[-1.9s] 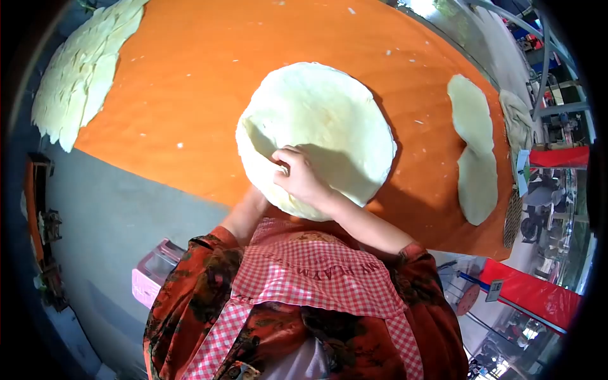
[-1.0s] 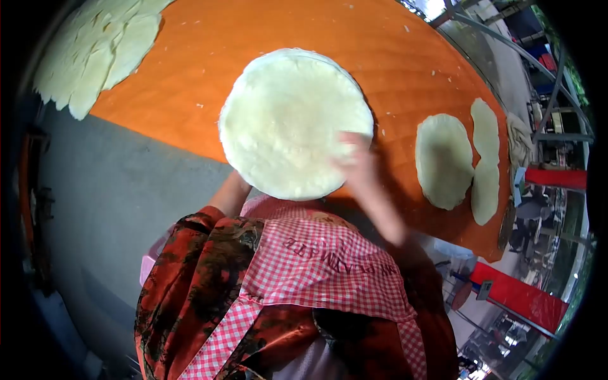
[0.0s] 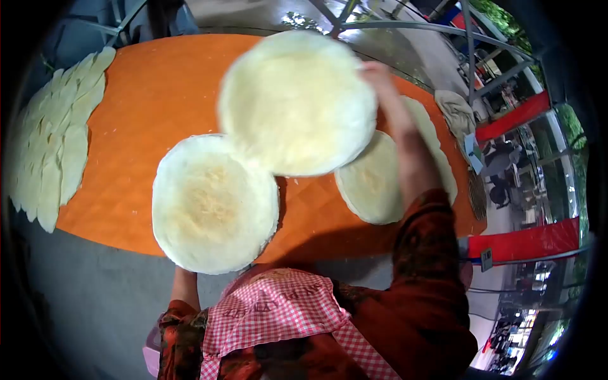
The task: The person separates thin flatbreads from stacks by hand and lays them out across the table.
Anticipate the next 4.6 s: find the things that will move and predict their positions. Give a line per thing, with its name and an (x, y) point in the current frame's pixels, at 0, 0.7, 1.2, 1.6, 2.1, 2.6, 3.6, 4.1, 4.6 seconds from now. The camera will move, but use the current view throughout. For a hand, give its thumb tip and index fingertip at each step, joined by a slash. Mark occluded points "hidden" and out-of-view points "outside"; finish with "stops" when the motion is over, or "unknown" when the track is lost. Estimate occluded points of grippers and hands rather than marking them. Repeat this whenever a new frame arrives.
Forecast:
large stack of flatbreads: (215, 203) (203, 206) (201, 209) (202, 206) hidden hidden hidden hidden hidden
small stack of flatbreads: (297, 103) (343, 100) stops
small stack of flatbreads: hidden hidden (199, 217) (200, 212) (199, 203) (100, 217) (245, 188) stops
small stack of flatbreads: hidden hidden hidden hidden hidden hidden (131, 229) (128, 223) (246, 72)
left hand: (180, 219)/(186, 211) (175, 224)/(182, 214) (172, 225)/(179, 213) (162, 218)/(166, 205) unknown
right hand: (350, 73)/(349, 69) (180, 265)/(166, 235) (180, 257)/(186, 249) (184, 249)/(186, 241) (178, 255)/(176, 242) (97, 220)/(97, 213) (89, 255)/(93, 245) (92, 214)/(95, 208) (173, 74)/(179, 61)

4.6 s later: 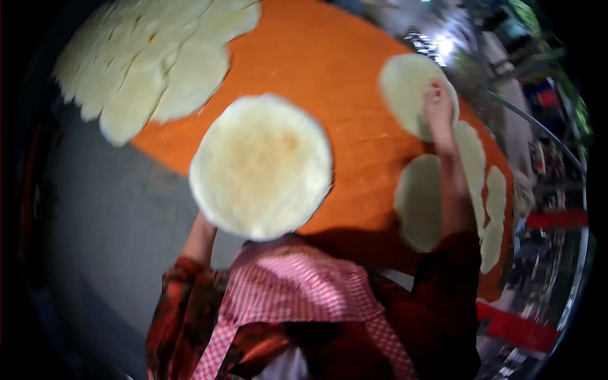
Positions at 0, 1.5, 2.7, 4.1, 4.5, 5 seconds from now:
large stack of flatbreads: hidden (207, 177) (223, 169) (196, 175) (185, 180) (178, 176)
small stack of flatbreads: hidden (368, 164) (379, 183) stops
small stack of flatbreads: hidden hidden (301, 102) (360, 62) stops
small stack of flatbreads: hidden hidden hidden (177, 181) (311, 120) (273, 128)
right hand: (423, 92)/(428, 83) (417, 177)/(423, 177) (309, 42)/(309, 35) (166, 184)/(169, 180) (366, 93)/(373, 85) (159, 193)/(165, 179)

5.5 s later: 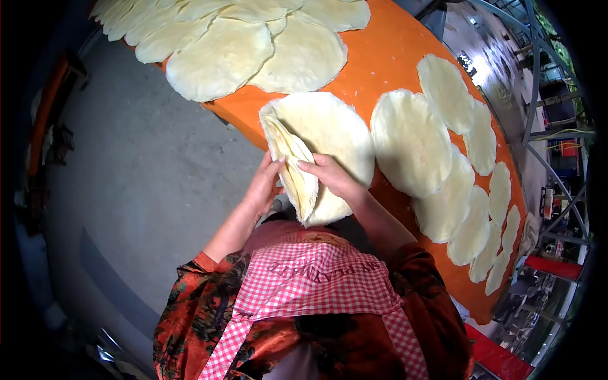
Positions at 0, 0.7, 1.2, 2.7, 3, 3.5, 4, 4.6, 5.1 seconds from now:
large stack of flatbreads: (317, 157) (295, 163) (288, 162) (228, 44) (317, 108) (321, 117) stops
small stack of flatbreads: (410, 142) (410, 142) (410, 142) (414, 143) (411, 145) (411, 145) (427, 144) (406, 166) (406, 167)
small stack of flatbreads: hidden (323, 155) (326, 156) (392, 25) stops
left hand: (285, 160)/(281, 148) (272, 165)/(277, 153) (257, 167)/(261, 157) (335, 70)/(323, 40) (362, 156)/(364, 143) (357, 186)/(357, 187) (380, 138)/(390, 147) (391, 152)/(390, 161) (401, 168)/(394, 154)
right hand: (298, 164)/(293, 163) (334, 147)/(331, 143) (334, 152)/(333, 151) (403, 164)/(398, 162) (412, 206)/(410, 206) (404, 184)/(407, 169) (452, 189)/(450, 179) (392, 168)/(399, 157) (402, 169)/(404, 161)

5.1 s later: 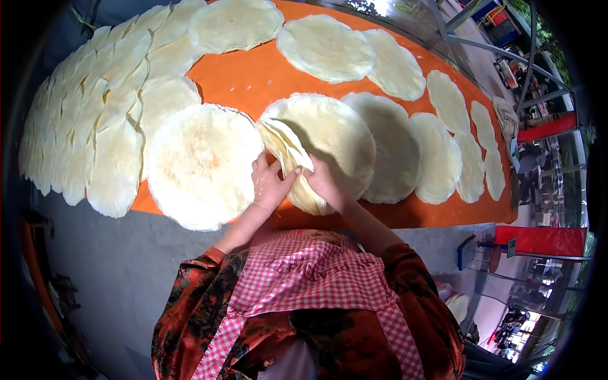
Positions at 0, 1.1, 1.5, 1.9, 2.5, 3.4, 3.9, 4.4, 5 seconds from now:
small stack of flatbreads: (318, 152) (399, 137) (411, 169) (388, 55) (321, 143) stops
small stack of flatbreads: hidden (297, 82) (248, 85) (252, 70) (264, 70) (264, 70) hidden hidden hidden
thin stack of flatbreads: (494, 174) (494, 174) (494, 174) (494, 174) (494, 174) (494, 174) (494, 174) (495, 175) (530, 175)
left hand: (295, 171)/(282, 161) (277, 44)/(281, 34) (203, 88)/(206, 84) (199, 76)/(200, 71) (353, 195)/(356, 189) (462, 234)/(464, 230) (494, 202)/(495, 200) (491, 200)/(492, 197) (510, 186)/(509, 185)
right hand: (302, 167)/(301, 156) (452, 148)/(445, 131) (446, 157)/(446, 154) (407, 126)/(397, 112) (369, 254)/(366, 246) (478, 244)/(476, 242) (504, 202)/(503, 202) (500, 181)/(498, 179) (525, 183)/(526, 182)

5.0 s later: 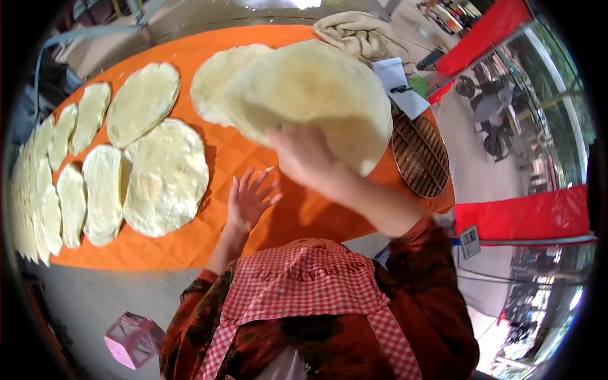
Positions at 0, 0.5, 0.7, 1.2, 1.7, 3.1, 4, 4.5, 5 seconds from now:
thin stack of flatbreads: (309, 106) (267, 169) (265, 170) (268, 167) (254, 182) (242, 187) (328, 70) (320, 91) (320, 91)
thin stack of flatbreads: (223, 84) (223, 84) (223, 84) (223, 84) (223, 84) (223, 84) (223, 84) (240, 86) (216, 56)
thin round flatbread: hidden hidden hidden hidden (315, 112) (316, 130) stops
thin round flatbread: hidden hidden hidden hidden hidden (365, 162) (359, 172) stops
left hand: (235, 176)/(259, 170) (222, 190)/(254, 184) (222, 191)/(251, 184) (246, 194)/(254, 186) (210, 211)/(214, 201) (198, 208)/(201, 206) (239, 189)/(237, 186) (245, 190)/(241, 183) (234, 191)/(231, 187)
right hand: (284, 145)/(280, 141) (267, 199)/(270, 187) (271, 194)/(274, 186) (268, 202)/(269, 195) (351, 95)/(344, 89) (413, 186)/(415, 183) (380, 80)/(378, 77) (267, 99)/(270, 105) (197, 35)/(204, 35)

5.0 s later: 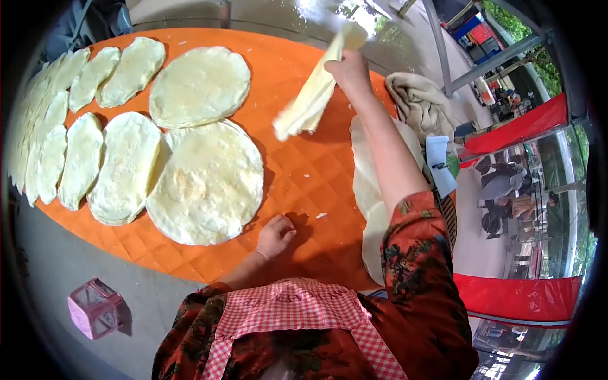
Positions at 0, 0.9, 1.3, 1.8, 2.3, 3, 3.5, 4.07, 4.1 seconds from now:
thin stack of flatbreads: (315, 85) (214, 186) (213, 188) (234, 179) (244, 179) (256, 172) (274, 158) (387, 165) (387, 167)
thin round flatbread: hidden hidden hidden hidden (363, 122) (390, 99) (354, 104) stops
left hand: (291, 230)/(288, 225) (184, 202)/(212, 193) (183, 208)/(212, 198) (222, 217)/(225, 211) (196, 215)/(203, 208) (214, 213)/(217, 199) (215, 192)/(223, 184) (230, 239)/(230, 228) (234, 242)/(233, 232)
right hand: (328, 65)/(332, 67) (221, 224)/(223, 198) (228, 208)/(229, 201) (231, 216)/(230, 207) (410, 137)/(408, 131) (418, 95)/(419, 92) (256, 209)/(253, 184) (412, 187)/(410, 185) (408, 193)/(405, 192)

